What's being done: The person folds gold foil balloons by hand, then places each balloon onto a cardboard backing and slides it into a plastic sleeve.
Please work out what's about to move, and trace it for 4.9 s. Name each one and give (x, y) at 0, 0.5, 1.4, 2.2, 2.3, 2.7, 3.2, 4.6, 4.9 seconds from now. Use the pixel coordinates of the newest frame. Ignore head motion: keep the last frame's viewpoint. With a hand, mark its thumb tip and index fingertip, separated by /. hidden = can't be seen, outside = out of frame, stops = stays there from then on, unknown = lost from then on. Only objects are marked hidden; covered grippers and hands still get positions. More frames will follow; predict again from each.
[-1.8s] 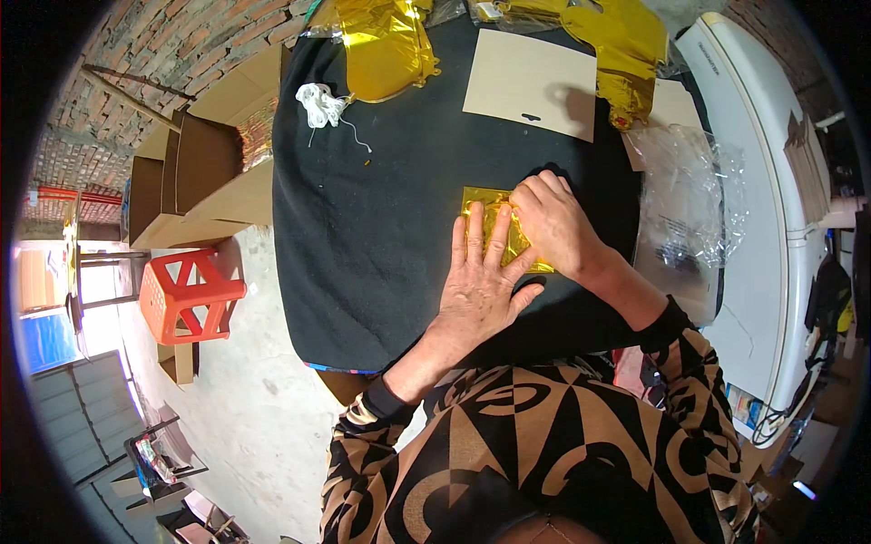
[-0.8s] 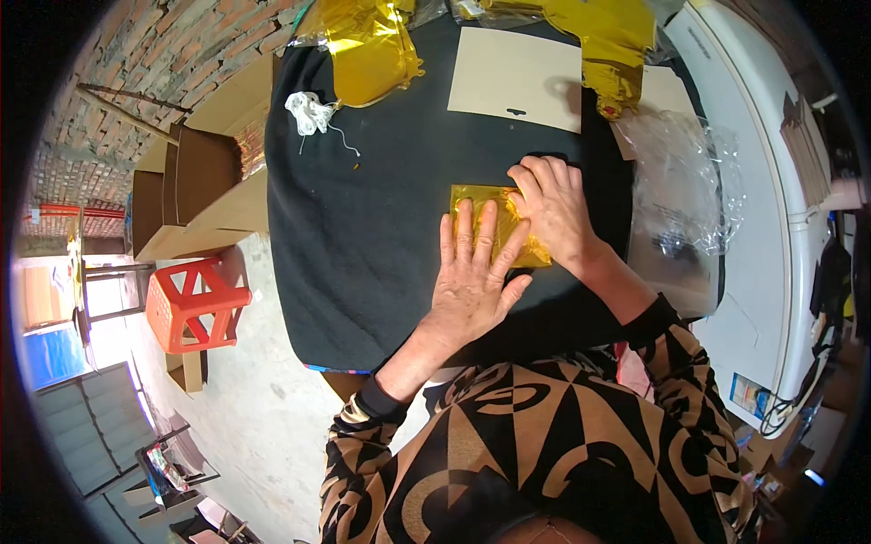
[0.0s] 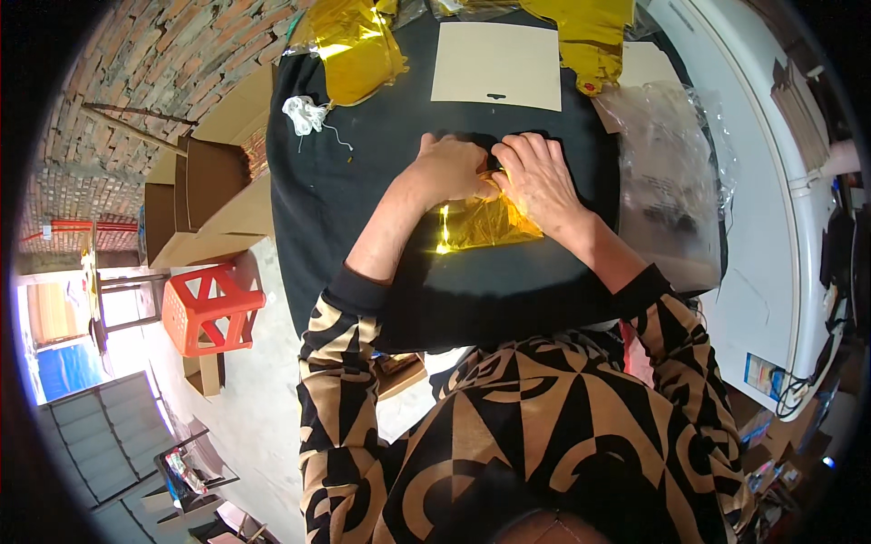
gold foil balloon: (487, 218) (482, 222) (489, 216) (443, 196) (434, 196) (405, 192) (442, 219) (484, 230) (484, 225)
cardboard backing card: (497, 65) (497, 65) (497, 65) (497, 65) (497, 65) (492, 55) (494, 96) stops
left hand: (490, 196)/(474, 176) (474, 216)/(460, 218) (472, 198)/(481, 199) (414, 187)/(427, 183) (405, 188)/(418, 184) (378, 194)/(387, 198) (423, 207)/(432, 210) (438, 257)/(443, 231) (464, 261)/(467, 221)
right hand: (498, 177)/(495, 147) (525, 210)/(528, 187) (496, 161)/(499, 177) (505, 113)/(501, 81) (503, 104)/(498, 76) (508, 96)/(503, 97) (489, 157)/(474, 143) (521, 213)/(511, 192) (524, 287)/(505, 253)

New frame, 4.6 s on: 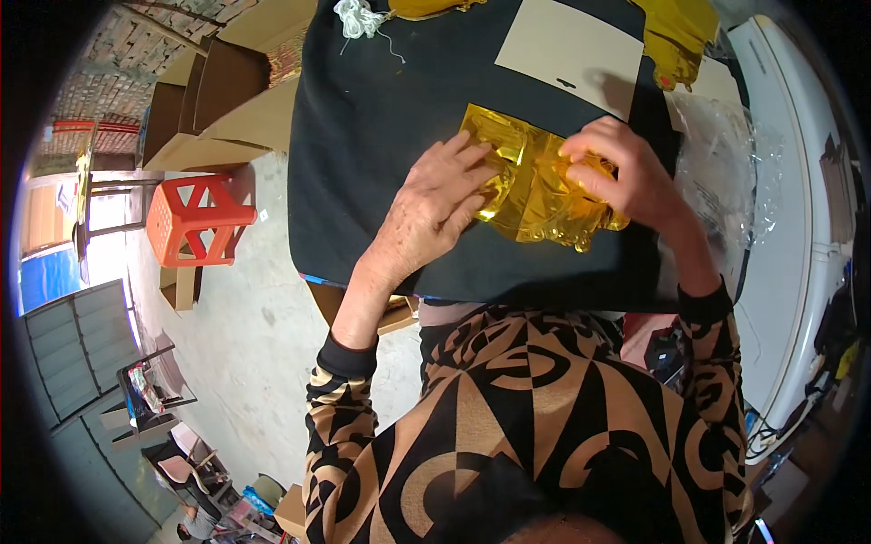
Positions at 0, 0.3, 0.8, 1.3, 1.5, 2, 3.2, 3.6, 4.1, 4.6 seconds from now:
left hand: (478, 196)/(492, 169) (504, 208)/(520, 167) (521, 251)/(529, 163) (517, 243)/(529, 164) (518, 234)/(530, 165) (512, 209)/(531, 180) (510, 216)/(528, 172) (515, 220)/(525, 163) (508, 210)/(529, 175) (511, 210)/(527, 165)
right hand: (578, 175)/(572, 151) (557, 253)/(550, 211) (553, 237)/(546, 217) (555, 219)/(551, 207) (557, 210)/(553, 201) (558, 242)/(559, 218) (548, 206)/(543, 195) (550, 215)/(546, 210) (538, 221)/(540, 207) (545, 208)/(540, 196)

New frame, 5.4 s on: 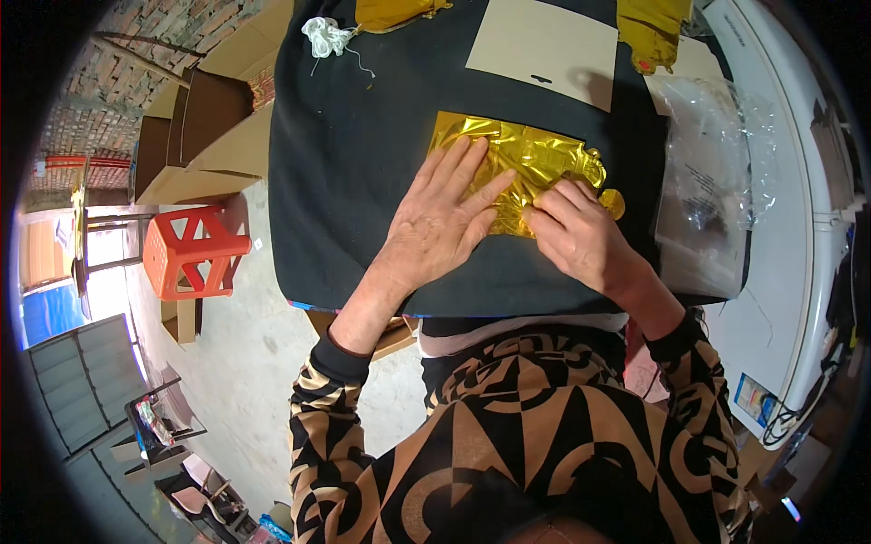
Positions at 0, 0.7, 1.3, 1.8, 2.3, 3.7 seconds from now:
gold foil balloon: (517, 174) (527, 196) (529, 218) (529, 221) (525, 224) (490, 196)
left hand: (492, 212)/(509, 171) (480, 218)/(513, 175) (476, 237)/(518, 202) (477, 242)/(523, 225) (485, 247)/(520, 232) (470, 271)/(472, 231)
right hand: (542, 232)/(533, 219) (549, 159)/(569, 153) (561, 196)/(565, 182) (579, 214)/(543, 198) (564, 226)/(552, 212) (530, 176)/(539, 175)

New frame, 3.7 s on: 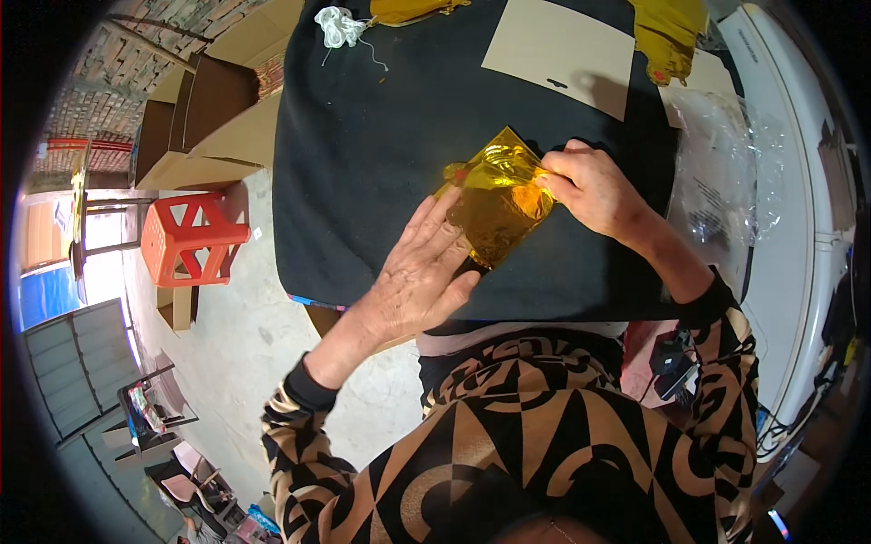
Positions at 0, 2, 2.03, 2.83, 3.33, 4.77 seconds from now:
left hand: (474, 273)/(478, 233) (554, 267)/(530, 196) (554, 267)/(530, 196) (476, 230)/(460, 168) (471, 196)/(457, 163) (461, 178)/(449, 173)
right hand: (539, 180)/(548, 179) (554, 170)/(553, 155) (555, 169)/(552, 151) (505, 234)/(499, 167) (499, 235)/(494, 165) (488, 237)/(483, 176)

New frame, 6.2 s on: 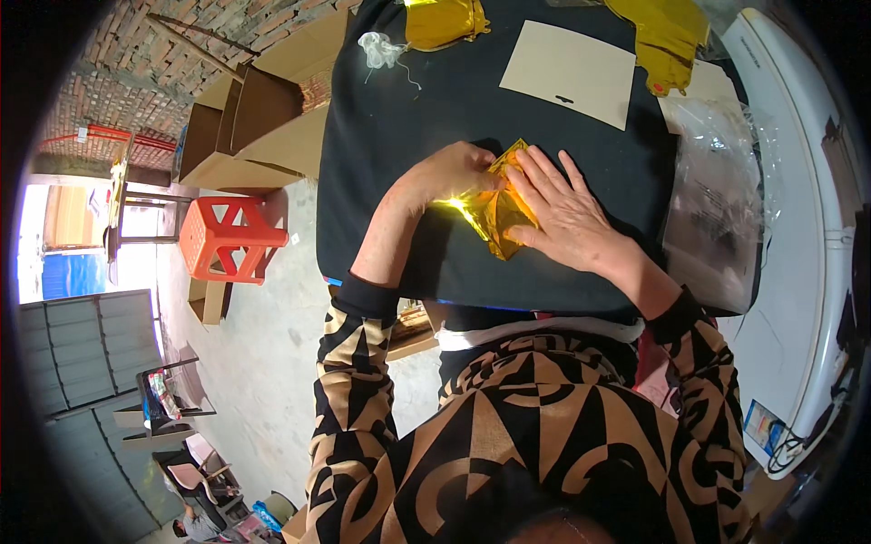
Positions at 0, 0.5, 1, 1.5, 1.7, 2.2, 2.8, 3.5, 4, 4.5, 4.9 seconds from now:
gold foil balloon: (497, 201) (484, 182) (436, 175) (398, 187) (381, 191) (367, 193) (353, 210) (383, 204) stops
cardboard backing card: (569, 73) (569, 73) (569, 70) (536, 166) (528, 210) (561, 208) (539, 199) (541, 206) (533, 206) stops
small white string coil: hidden hidden hidden hidden hidden hidden hidden hidden hidden (394, 51) (430, 42)
left hand: (501, 185)/(498, 181) (459, 172)/(466, 168) (412, 173)/(425, 157) (376, 191)/(385, 166) (356, 199)/(364, 171) (340, 206)/(346, 178) (327, 224)/(334, 198) (357, 209)/(364, 191) (363, 212)/(367, 193) (372, 214)/(376, 197) (367, 210)/(371, 191)
right hand: (515, 227)/(513, 164) (554, 125)/(564, 88) (551, 125)/(566, 100) (553, 226)/(561, 206) (555, 272)/(560, 250) (549, 260)/(557, 257) (537, 169)/(545, 120) (603, 210)/(628, 225) (407, 67)/(412, 63) (387, 47)/(397, 46) (428, 31)/(431, 38)

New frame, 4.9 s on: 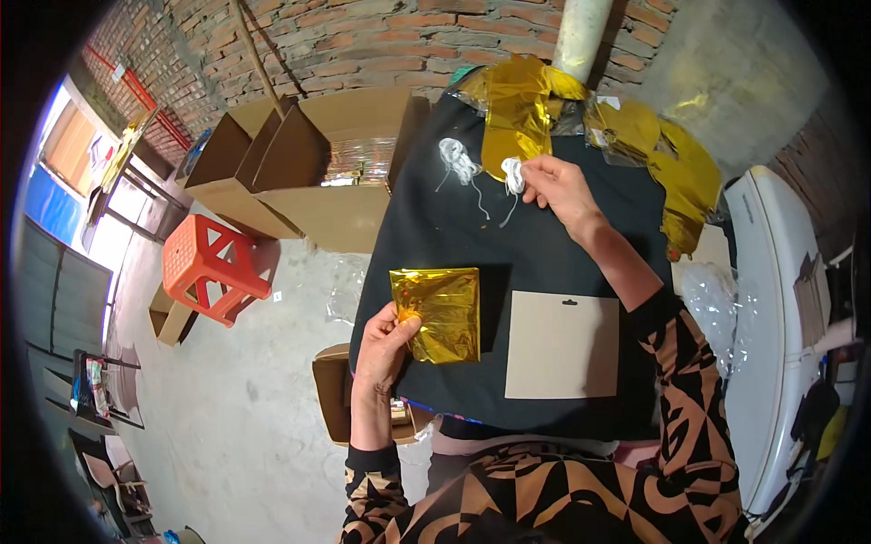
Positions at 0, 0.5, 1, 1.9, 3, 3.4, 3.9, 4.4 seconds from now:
gold foil balloon: (437, 314) (441, 312) (441, 318) (437, 317) (572, 305) (568, 303) (568, 337) (562, 339)
small white string coil: (513, 174) (478, 185) (473, 179) (501, 149) (568, 336) (566, 341) hidden hidden
left hand: (417, 320)/(421, 300) (418, 317)/(422, 302) (419, 323)/(423, 304) (418, 321)/(422, 305) (543, 325)/(554, 318) (536, 328)/(550, 320) (556, 365)/(562, 359) (548, 371)/(560, 362)
right hand: (519, 166)/(515, 171) (499, 160)/(502, 154) (475, 185)/(480, 177) (510, 143)/(499, 143) (588, 353)/(592, 322) (564, 351)/(575, 333) (599, 366)/(608, 342) (586, 379)/(583, 363)

